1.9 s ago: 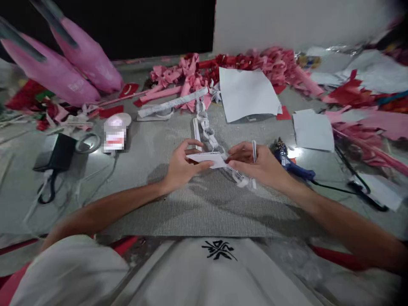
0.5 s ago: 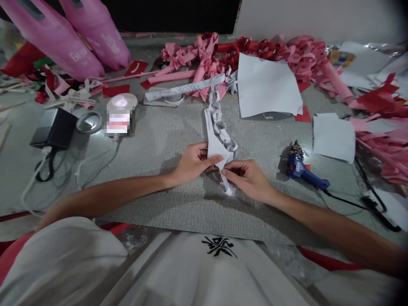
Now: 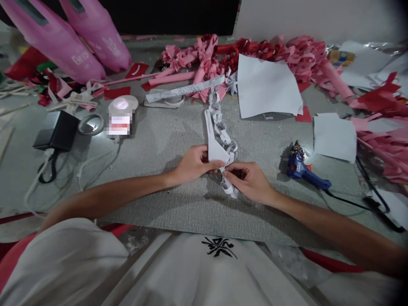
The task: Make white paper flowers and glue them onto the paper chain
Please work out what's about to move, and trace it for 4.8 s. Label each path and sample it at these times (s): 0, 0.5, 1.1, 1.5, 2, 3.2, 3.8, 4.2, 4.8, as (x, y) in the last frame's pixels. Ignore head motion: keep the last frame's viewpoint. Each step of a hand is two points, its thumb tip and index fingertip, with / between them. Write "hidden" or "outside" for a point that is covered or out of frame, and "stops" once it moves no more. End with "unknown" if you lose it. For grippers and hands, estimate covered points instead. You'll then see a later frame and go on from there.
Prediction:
folded white paper triangle: (217, 152) (216, 154) (219, 151) (218, 153) (212, 145) (210, 174) (220, 170) (218, 167) (220, 171)
left hand: (228, 165)/(219, 161) (227, 168)/(220, 162) (226, 168)/(222, 159) (226, 170)/(222, 161) (223, 160)/(216, 154) (224, 179)/(220, 170) (226, 188)/(232, 152) (227, 176)/(228, 164) (224, 173)/(229, 166)
right hand: (223, 173)/(222, 178) (221, 172)/(223, 179) (226, 169)/(222, 174) (224, 172)/(222, 177) (238, 164)/(228, 168) (230, 170)/(226, 163) (240, 170)/(229, 168) (235, 173)/(227, 172) (232, 177)/(224, 178)

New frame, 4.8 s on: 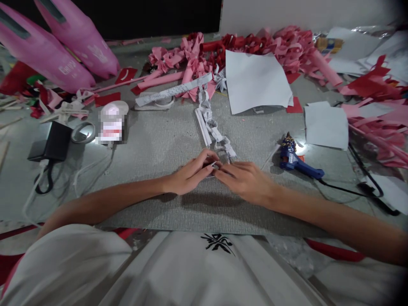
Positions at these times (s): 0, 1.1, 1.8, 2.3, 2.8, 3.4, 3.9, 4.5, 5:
folded white paper triangle: (212, 168) (204, 168) (200, 170) (192, 172) (191, 176) (194, 167) (196, 164) stops
left hand: (214, 170)/(220, 163) (209, 183)/(214, 160) (209, 183)/(208, 166) (201, 186)/(199, 170) (200, 190)/(197, 174) (200, 179)/(201, 165) (190, 175)/(204, 173) (192, 178)/(203, 171) (189, 178)/(203, 171)

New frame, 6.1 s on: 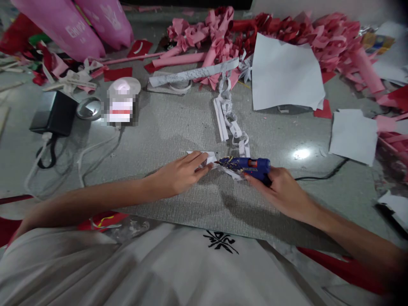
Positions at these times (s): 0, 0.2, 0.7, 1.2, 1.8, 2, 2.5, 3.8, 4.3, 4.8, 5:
folded white paper triangle: (207, 157) (207, 157) (208, 157) (207, 157) (203, 147) (200, 143) (204, 140) (206, 141) stops
blue hot glue gun: (249, 167) (248, 167) (246, 170) (246, 170) (271, 157) (274, 159) (295, 155) (266, 167) stops
left hand: (199, 173)/(212, 166) (199, 173)/(211, 166) (196, 174)/(211, 168) (196, 172)/(210, 169) (198, 160)/(203, 161) (226, 172)/(220, 151) (227, 156)/(226, 158) (227, 161)/(227, 167) (229, 162)/(232, 163) stops
right hand: (246, 174)/(245, 175) (245, 176)/(247, 181) (243, 180)/(242, 180) (241, 179)/(238, 177) (260, 170)/(258, 174) (262, 172)/(256, 171) (276, 167)/(266, 167) (259, 175)/(266, 189) (259, 173)/(264, 186) (258, 175)/(264, 182) (260, 174)/(264, 181)

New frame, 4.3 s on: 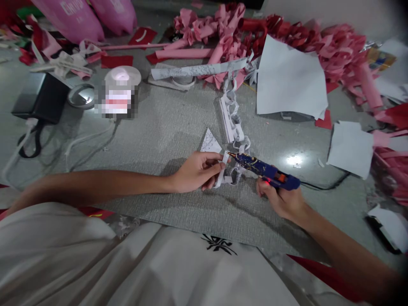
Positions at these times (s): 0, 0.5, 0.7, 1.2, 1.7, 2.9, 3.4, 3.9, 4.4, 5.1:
folded white paper triangle: (210, 142) (210, 142) (211, 142) (212, 142) (212, 142) (212, 142) (213, 142) (220, 146) (222, 152) (223, 167)
blue hot glue gun: (266, 172) (264, 173) (267, 172) (267, 173) hidden (267, 175) (298, 150) (297, 162) stops
left hand: (229, 166)/(232, 167) (228, 165)/(231, 166) (227, 165)/(230, 166) (227, 166)/(230, 166) (229, 165)/(231, 165) (228, 165)/(231, 166) (230, 167)/(225, 168) (240, 172)/(231, 178) (226, 160)/(225, 141) (226, 181)/(235, 149)

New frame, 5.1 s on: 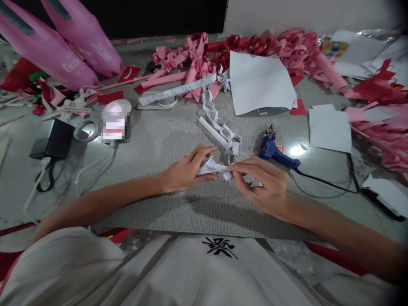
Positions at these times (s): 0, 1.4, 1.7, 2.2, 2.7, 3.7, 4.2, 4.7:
folded white paper triangle: (209, 167) (209, 166) (210, 167) (210, 168) (202, 164) (200, 165) (211, 145) (207, 136)
left hand: (216, 179)/(218, 149) (212, 171)/(215, 161) (211, 171)/(216, 164) (208, 173)/(216, 171) (213, 167)/(206, 169) (212, 166)/(213, 160) (218, 155)/(202, 132) (217, 149)/(198, 122)
right hand: (237, 172)/(229, 170) (229, 174)/(220, 171) (229, 173)/(220, 171) (229, 175)/(220, 172) (227, 173)/(221, 168) (219, 172)/(220, 170) (231, 162)/(227, 162) (215, 177)/(213, 161)

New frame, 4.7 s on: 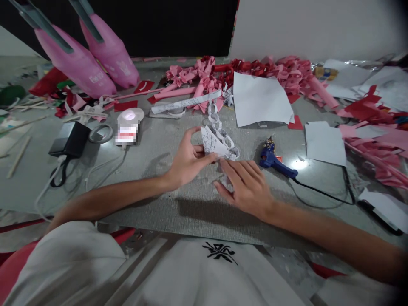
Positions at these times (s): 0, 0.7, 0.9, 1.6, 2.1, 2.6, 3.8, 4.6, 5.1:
folded white paper triangle: (213, 143) (216, 148) (216, 150) (220, 156) (225, 156) (227, 161) stops
white paper chain: (221, 133) (220, 132) (220, 132) (220, 132) (219, 127) (220, 128) (219, 125) (219, 122) (217, 126)
left hand: (222, 155)/(204, 130) (221, 162)/(217, 156) (222, 165)/(216, 159) (224, 174)/(215, 156) (225, 175)/(219, 177) (224, 180)/(220, 184) stops
right hand: (218, 180)/(217, 165) (219, 170)/(221, 177) (219, 171)/(221, 178) (219, 169)/(223, 173) (219, 170)/(224, 172) (218, 172)/(225, 181) stops

